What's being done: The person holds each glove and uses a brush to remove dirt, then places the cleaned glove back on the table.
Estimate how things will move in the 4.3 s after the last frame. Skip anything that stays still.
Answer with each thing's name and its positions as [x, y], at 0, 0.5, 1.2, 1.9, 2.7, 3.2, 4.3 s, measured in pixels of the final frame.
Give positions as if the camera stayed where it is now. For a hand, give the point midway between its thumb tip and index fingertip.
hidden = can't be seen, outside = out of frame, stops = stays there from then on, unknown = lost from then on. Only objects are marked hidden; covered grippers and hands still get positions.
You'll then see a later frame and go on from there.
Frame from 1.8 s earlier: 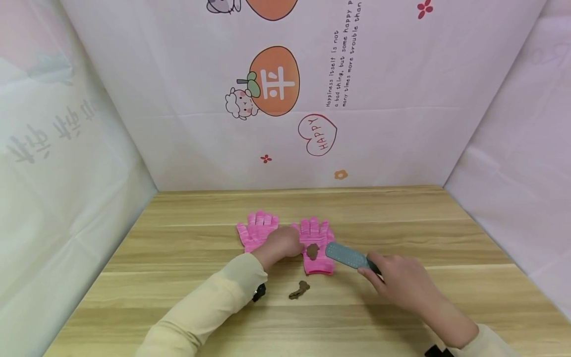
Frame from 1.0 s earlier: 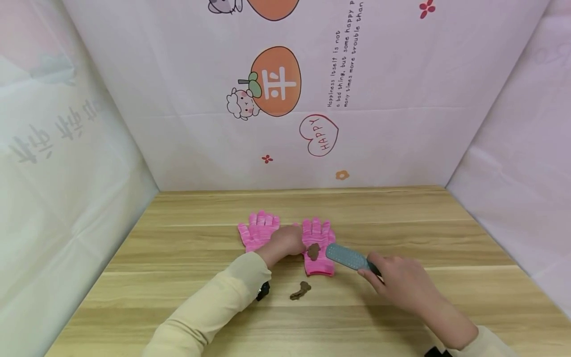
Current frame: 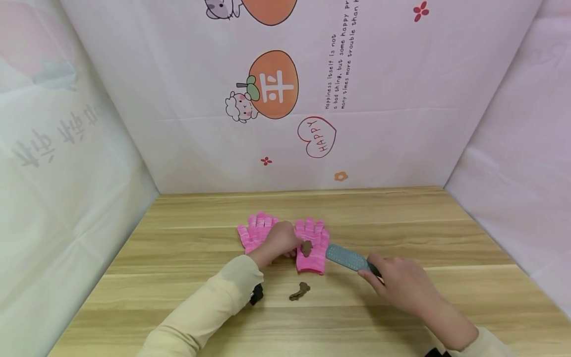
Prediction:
gray-blue brush: [352, 260] [353, 260] [353, 259] [352, 257] [343, 253] [328, 250] [313, 254]
flat brown dirt patch: [306, 248] [304, 249] [298, 246] [299, 239] [294, 239] [295, 243] [292, 249]
left hand: [303, 245] [297, 237] [300, 241] [298, 227] [297, 225] [300, 224] [300, 230]
right hand: [371, 274] [373, 272] [372, 272] [372, 270] [361, 264] [344, 259] [333, 267]

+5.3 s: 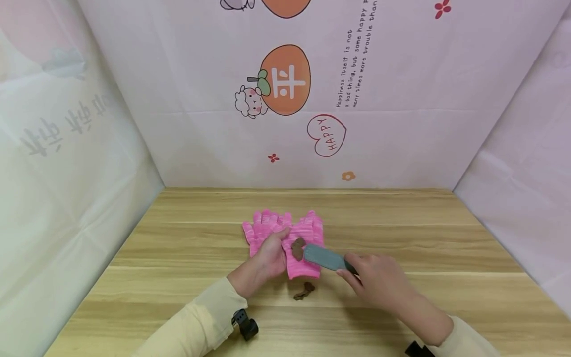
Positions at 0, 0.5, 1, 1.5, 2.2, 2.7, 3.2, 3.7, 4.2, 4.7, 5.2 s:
gray-blue brush: [330, 260] [340, 255] [324, 251] [324, 255] [328, 258] [339, 258] [325, 250] [321, 256] [324, 259] [326, 260] [337, 258]

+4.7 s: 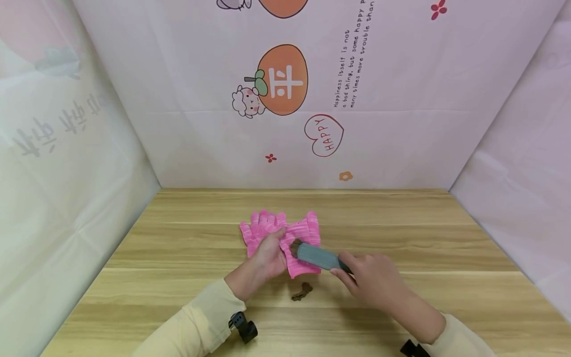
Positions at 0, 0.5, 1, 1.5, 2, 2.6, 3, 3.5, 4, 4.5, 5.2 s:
gray-blue brush: [324, 260] [334, 258] [336, 248] [325, 252] [326, 255] [331, 253] [321, 251] [322, 255] [328, 257] [330, 254] [316, 251]
flat brown dirt patch: [295, 247] [302, 247] [302, 248] [304, 258] [302, 258] [304, 255] [308, 259] [307, 261] [309, 261] [314, 260] [309, 280]
right hand: [341, 268] [351, 267] [356, 261] [342, 263] [345, 266] [347, 262] [340, 263] [340, 266] [343, 265] [347, 265] [337, 265]

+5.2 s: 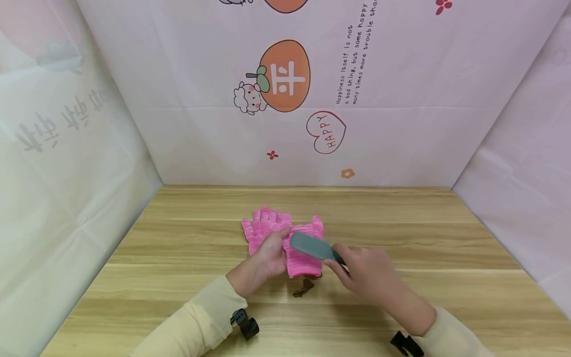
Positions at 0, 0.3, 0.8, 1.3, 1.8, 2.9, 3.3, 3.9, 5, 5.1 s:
gray-blue brush: [318, 249] [318, 251] [326, 257] [333, 260] [345, 255] [324, 250] [328, 254] [336, 257] [325, 248] [325, 250]
right hand: [339, 262] [338, 264] [341, 265] [350, 271] [361, 265] [343, 261] [343, 261] [353, 266] [347, 262] [345, 262]

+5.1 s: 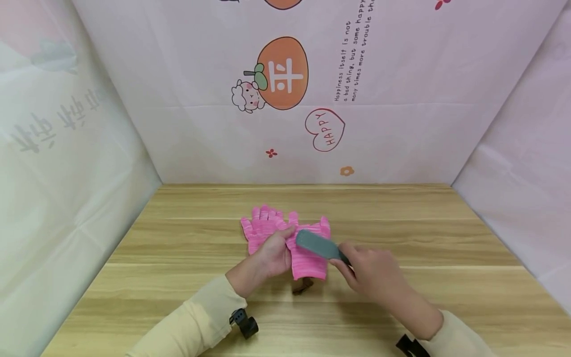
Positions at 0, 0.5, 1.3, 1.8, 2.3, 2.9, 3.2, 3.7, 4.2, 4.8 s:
pink knit glove: [309, 248] [307, 248] [303, 245] [304, 245] [308, 248] [309, 247] [309, 247] [310, 246] [304, 239] [300, 231]
gray-blue brush: [324, 248] [327, 253] [341, 257] [343, 242] [323, 245] [324, 251] [327, 253] [334, 257] [346, 258] [354, 259]
left hand: [306, 228] [305, 228] [300, 226] [301, 226] [305, 228] [305, 227] [305, 228] [307, 227] [301, 221] [296, 213]
right hand: [344, 261] [344, 262] [359, 265] [361, 255] [343, 259] [342, 262] [342, 263] [352, 269] [364, 268] [373, 273]

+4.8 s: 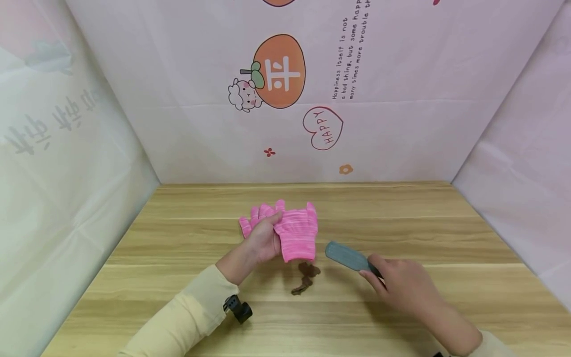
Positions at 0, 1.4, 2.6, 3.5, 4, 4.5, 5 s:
pink knit glove: [298, 231] [311, 216] [313, 230] [309, 232] stops
left hand: [294, 213] [309, 199] [315, 214] [301, 216] [295, 219] [290, 222] [289, 231]

